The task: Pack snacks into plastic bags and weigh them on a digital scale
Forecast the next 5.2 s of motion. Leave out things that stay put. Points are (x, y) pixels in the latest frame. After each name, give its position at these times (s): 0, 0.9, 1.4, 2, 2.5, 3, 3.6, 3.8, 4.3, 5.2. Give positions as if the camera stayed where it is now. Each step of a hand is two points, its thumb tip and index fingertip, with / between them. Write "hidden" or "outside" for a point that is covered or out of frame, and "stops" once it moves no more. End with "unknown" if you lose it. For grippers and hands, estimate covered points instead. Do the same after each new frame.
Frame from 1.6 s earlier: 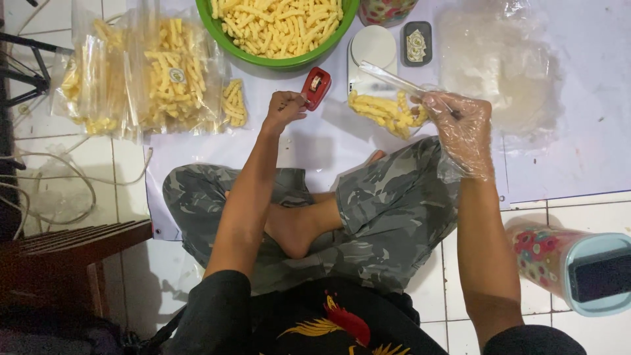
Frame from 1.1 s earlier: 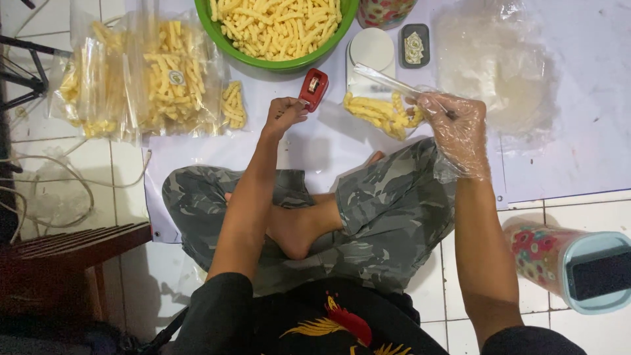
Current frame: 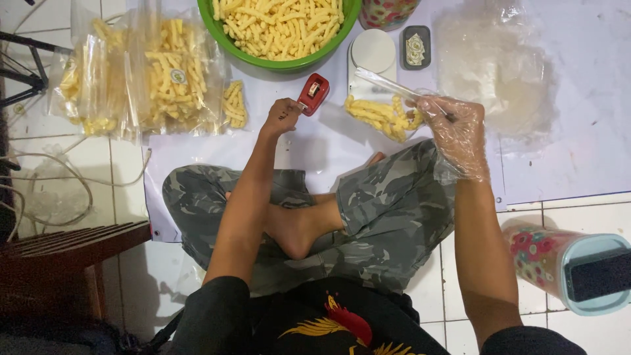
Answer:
clear plastic bag of yellow snacks: (385, 110) (372, 110) (363, 123) (361, 139) (357, 145) (356, 149) (351, 150) (351, 150) (352, 154) (342, 170)
left hand: (299, 107)/(301, 110) (299, 118)/(298, 116) (284, 120)/(287, 119) (347, 129)/(348, 119) (342, 131)/(333, 118) (342, 130)/(331, 120) (341, 132)/(336, 140) (341, 132)/(339, 137) (344, 133)/(346, 126) (333, 158)/(335, 148)
right hand: (417, 101)/(416, 101) (407, 98)/(404, 99) (402, 110)/(399, 109) (384, 126)/(380, 122) (380, 131)/(376, 128) (376, 138)/(371, 134) (375, 136)/(370, 134) (376, 138)/(370, 134) (366, 144)/(362, 138) (356, 155)/(348, 150)

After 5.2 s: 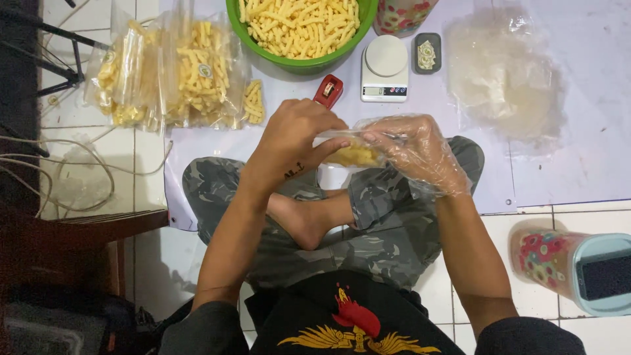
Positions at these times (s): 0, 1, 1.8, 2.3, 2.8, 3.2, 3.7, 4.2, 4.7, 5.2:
clear plastic bag of yellow snacks: (353, 150) (123, 88) (117, 58) (111, 59) (111, 59) hidden hidden hidden hidden hidden
left hand: (344, 142)/(347, 132) (107, 94)/(117, 111) (102, 53)/(101, 56) (121, 60)/(76, 43) (236, 105)/(236, 112) (287, 133)/(287, 134) (290, 131)/(290, 132) (283, 131)/(284, 134) (266, 137)/(267, 140) (287, 133)/(288, 134)
right hand: (366, 136)/(359, 134) (343, 146)/(341, 136) (321, 161)/(316, 157) (340, 156)/(334, 153) (499, 110)/(507, 109) (491, 115)/(565, 94) (503, 109)/(522, 97) (549, 102)/(561, 92) (509, 83)/(546, 81) (509, 109)/(513, 104)

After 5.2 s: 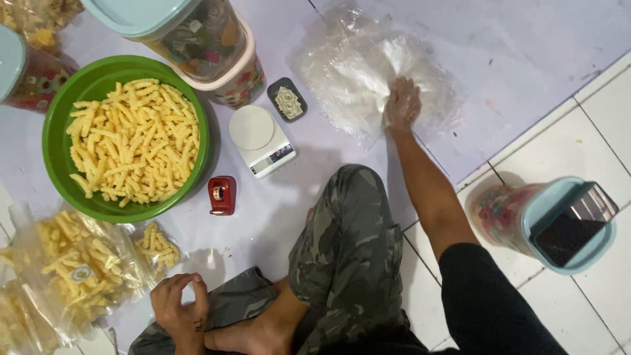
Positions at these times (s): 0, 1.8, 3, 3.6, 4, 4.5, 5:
clear plastic bag: hidden hidden hidden hidden (395, 91) (396, 77) (270, 160)
left hand: (193, 275)/(194, 276) (171, 288)/(172, 290) (190, 277)/(190, 280) (190, 280)/(190, 280) (191, 275)/(190, 277) (219, 248)/(207, 240) (231, 174)/(226, 172)
right hand: (396, 86)/(397, 78) (441, 20)/(469, 4) (368, 110)/(379, 85) outside (392, 74)/(398, 58) (401, 51)/(416, 25) (320, 180)/(311, 115)

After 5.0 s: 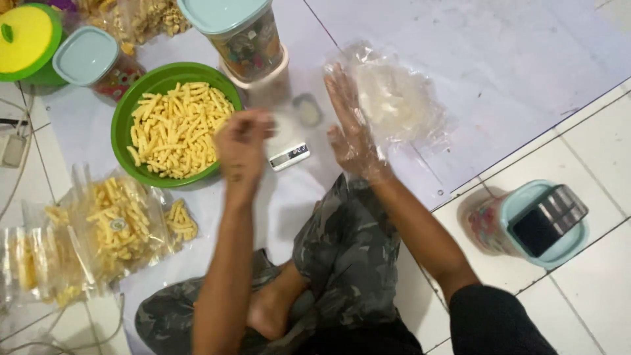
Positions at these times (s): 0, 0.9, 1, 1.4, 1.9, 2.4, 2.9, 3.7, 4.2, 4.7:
clear plastic bag: (294, 110) (138, 237) (145, 230) (159, 215) (183, 192) (221, 207) (208, 221) (142, 264) (167, 260) (168, 266)
left hand: (264, 122)/(261, 120) (104, 260)/(99, 265) (110, 256)/(97, 250) (177, 206)/(173, 205) (172, 211)/(155, 190) (171, 257)/(179, 243) (175, 254)/(166, 243) (179, 265)/(165, 286) (177, 267)/(165, 268) (152, 298)/(147, 275)
right hand: (328, 124)/(327, 78) (372, 121)/(383, 102) (374, 119)/(385, 101) (336, 120)/(343, 89) (248, 193)/(242, 188) (264, 189)/(263, 194) (249, 218)/(251, 223) (177, 313)/(170, 278) (188, 280)/(184, 268) (195, 259)/(188, 245)

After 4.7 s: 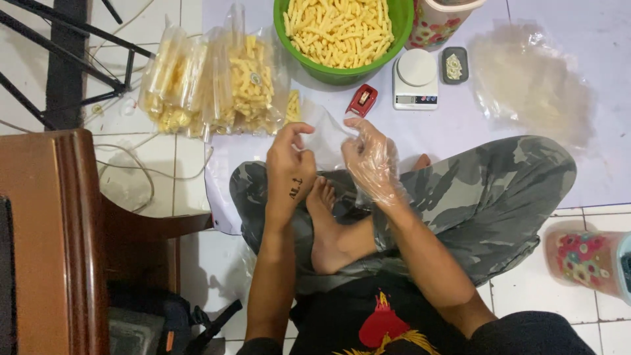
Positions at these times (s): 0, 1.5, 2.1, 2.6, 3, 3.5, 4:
clear plastic bag: (325, 136) (319, 121) (295, 121) (284, 119) outside (347, 23) (358, 19)
handful of yellow snack sticks: hidden hidden hidden (322, 10) outside outside outside
left hand: (303, 156)/(310, 133) (315, 130)/(320, 127) (296, 133)/(303, 130) (287, 130)/(288, 123) outside (334, 16)/(336, 2) (340, 3)/outside
right hand: (348, 142)/(344, 127) (352, 27)/(348, 19) (301, 7)/outside (314, 24)/(313, 12) outside (371, 0)/outside outside

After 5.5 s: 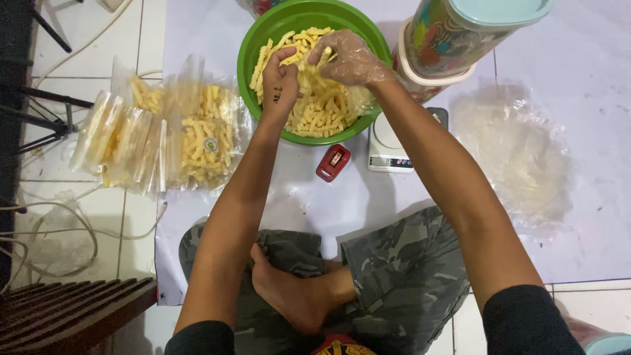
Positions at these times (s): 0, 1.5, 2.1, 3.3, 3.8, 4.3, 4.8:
clear plastic bag: (315, 89) (327, 130) (326, 158) (284, 146) (293, 138) (296, 141) (279, 156)
handful of yellow snack sticks: (319, 59) (325, 135) (317, 177) (284, 162) (289, 157) (294, 158) (276, 163)
yellow snack stick: hidden hidden hidden hidden (327, 67) (296, 144) hidden
left hand: (292, 64)/(296, 49) (241, 84)/(258, 68) (319, 185)/(329, 163) (256, 153)/(280, 146) (261, 149)/(292, 138) (267, 148)/(297, 140) (257, 157)/(282, 154)
right hand: (326, 69)/(312, 64) (337, 80)/(323, 81) (323, 120)/(317, 111) (320, 105)/(317, 92) (313, 75)/(322, 80) (278, 102)/(281, 95) (275, 65)/(251, 59)

